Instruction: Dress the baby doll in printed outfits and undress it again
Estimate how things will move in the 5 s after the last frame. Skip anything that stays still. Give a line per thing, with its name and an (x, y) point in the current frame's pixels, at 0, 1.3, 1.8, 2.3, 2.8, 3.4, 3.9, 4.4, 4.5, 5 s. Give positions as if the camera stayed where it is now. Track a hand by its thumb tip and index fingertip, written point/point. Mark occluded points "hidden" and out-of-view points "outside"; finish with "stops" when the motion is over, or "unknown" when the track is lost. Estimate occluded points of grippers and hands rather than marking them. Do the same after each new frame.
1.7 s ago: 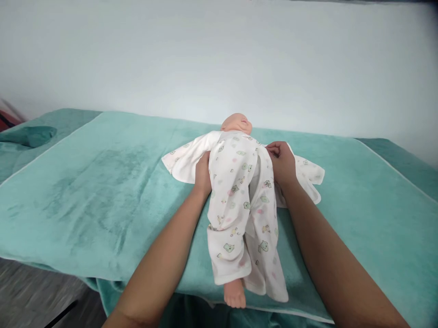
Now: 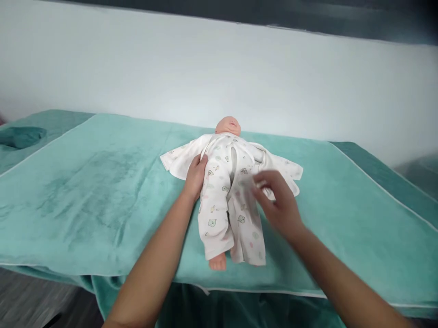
white bear-print baby shirt: (231, 142) (231, 142) (231, 142) (231, 142) (234, 147) (233, 146) (232, 147) (233, 148) (233, 148) (232, 153)
white bear-print baby pants: (231, 199) (228, 205) (229, 203) (233, 204) (233, 205) (228, 202) (228, 204) (225, 236) stops
left hand: (208, 156)/(210, 155) (191, 248)/(194, 239) (207, 191)/(210, 187) (212, 197)/(216, 185) (217, 200)/(215, 181) (208, 196)/(215, 188) (205, 194)/(206, 200) (200, 198)/(203, 205) (198, 197)/(202, 202) (184, 174)/(182, 174)
right hand: (256, 189)/(254, 181) (258, 272)/(253, 259) (276, 296)/(271, 293) (252, 201)/(247, 205) (253, 205)/(247, 202) (246, 209)/(238, 205) (251, 208)/(241, 212) (262, 214)/(253, 221) (268, 209)/(258, 210) (283, 180)/(286, 178)

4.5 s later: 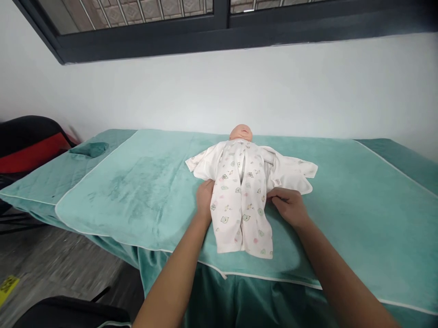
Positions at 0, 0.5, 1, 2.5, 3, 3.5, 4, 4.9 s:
white bear-print baby shirt: (245, 149) (245, 153) (241, 160) (241, 164) stops
left hand: (216, 189)/(219, 193) (204, 171)/(203, 171) (242, 181)/(248, 178) (237, 131)/(240, 124) (238, 134)/(239, 137) (239, 134)/(240, 134) (239, 135)/(240, 132) (239, 141)/(241, 136)
right hand: (276, 198)/(266, 199) (292, 175)/(296, 174) (248, 182)/(243, 182) (246, 134)/(246, 138) (244, 134)/(243, 138) (243, 135)/(242, 137) (241, 139)/(241, 137) (242, 140)/(243, 136)

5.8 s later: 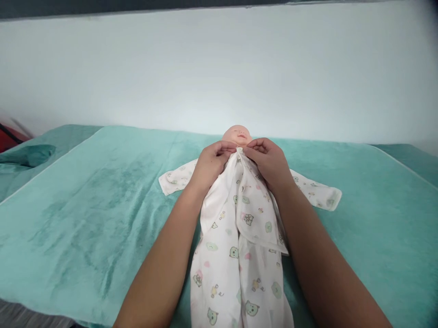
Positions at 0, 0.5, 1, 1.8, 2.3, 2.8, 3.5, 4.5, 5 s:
white bear-print baby shirt: (240, 188) (240, 191) (242, 190) (242, 191) (241, 197) (241, 193) stops
left hand: (234, 155)/(238, 151) (241, 168)/(243, 165) (247, 165)/(246, 162) (245, 165)/(241, 158) (248, 167)/(243, 160) (238, 173)/(243, 157) (237, 189)/(239, 181) (239, 183)/(233, 182) (241, 184)/(233, 183)
right hand: (244, 151)/(247, 148) (244, 173)/(255, 181) (249, 165)/(248, 162) (246, 171)/(247, 167) (239, 178)/(242, 172) (247, 167)/(247, 163) (239, 178)/(256, 188) (249, 199)/(252, 204) (248, 197)/(264, 206)

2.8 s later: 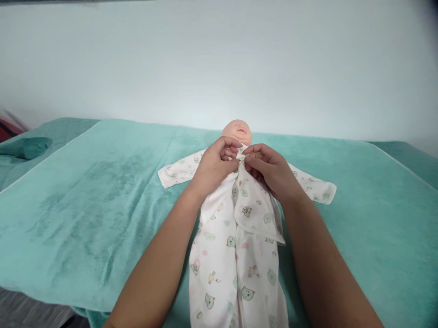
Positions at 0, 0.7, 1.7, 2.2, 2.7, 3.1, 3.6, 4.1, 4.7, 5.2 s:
white bear-print baby shirt: (239, 185) (239, 184) (238, 183) (239, 183) (239, 187) (240, 188) (239, 188) (238, 188) (239, 185) (237, 174)
left hand: (236, 165)/(241, 149) (235, 180)/(237, 172) (237, 174)/(231, 173) (239, 174)/(231, 174) (244, 183)/(235, 180) (247, 181)/(235, 179) (250, 180)/(236, 179) (245, 182)/(236, 175) (240, 183)/(236, 174) (210, 143)/(206, 146)
right hand: (245, 159)/(245, 156) (237, 169)/(254, 179) (246, 190)/(249, 195) (245, 188)/(261, 196) (244, 175)/(250, 188) (243, 173)/(249, 192) (239, 189)/(244, 184) (237, 193)/(246, 182) (245, 172)/(248, 185) (227, 226)/(224, 220)

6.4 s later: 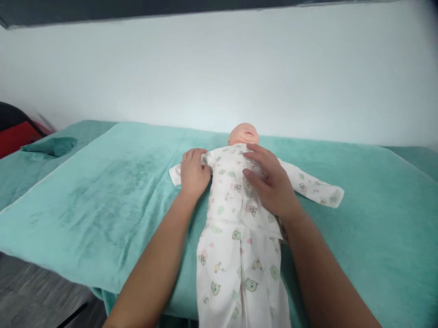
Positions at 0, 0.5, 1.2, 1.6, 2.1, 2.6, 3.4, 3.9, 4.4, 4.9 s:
baby doll: (241, 193) (241, 193) (241, 193) (241, 193) (241, 193) (241, 193) (241, 193) (241, 193) (241, 193) (247, 181)
white bear-print baby shirt: (238, 183) (236, 189) (243, 188) (243, 190) (246, 187) (246, 182) (255, 212) (255, 212) (255, 212) (254, 175)
white bear-print baby pants: (241, 273) (241, 273) (241, 273) (241, 273) (241, 273) (241, 273) (248, 311) (247, 314) outside outside
left hand: (202, 166)/(207, 154) (169, 173)/(175, 161) (171, 173)/(178, 165) (169, 174)/(175, 168) (162, 229)/(174, 220) (167, 228)/(177, 220) (168, 229)/(178, 223) (167, 229)/(178, 223) (191, 220)/(193, 208) (238, 194)/(231, 176)
right hand: (248, 171)/(243, 157) (240, 180)/(235, 159) (260, 163)/(254, 151) (254, 164)/(247, 153) (319, 216)/(323, 200) (359, 196)/(356, 185) outside outside (312, 228)/(309, 212) (279, 171)/(272, 168)

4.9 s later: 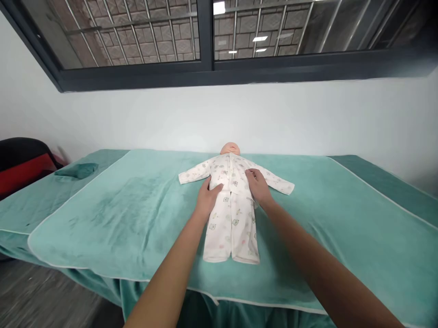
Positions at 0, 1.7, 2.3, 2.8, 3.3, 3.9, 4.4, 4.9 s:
white baby garment with teal print: hidden hidden hidden (201, 214) (306, 187) (309, 206) stops
right hand: (247, 172)/(246, 172) (270, 218)/(274, 230) (273, 227)/(269, 235) (207, 267)/(216, 206) (306, 211)/(308, 190) (249, 164)/(246, 157) (227, 155)/(231, 158) (234, 155)/(234, 156)

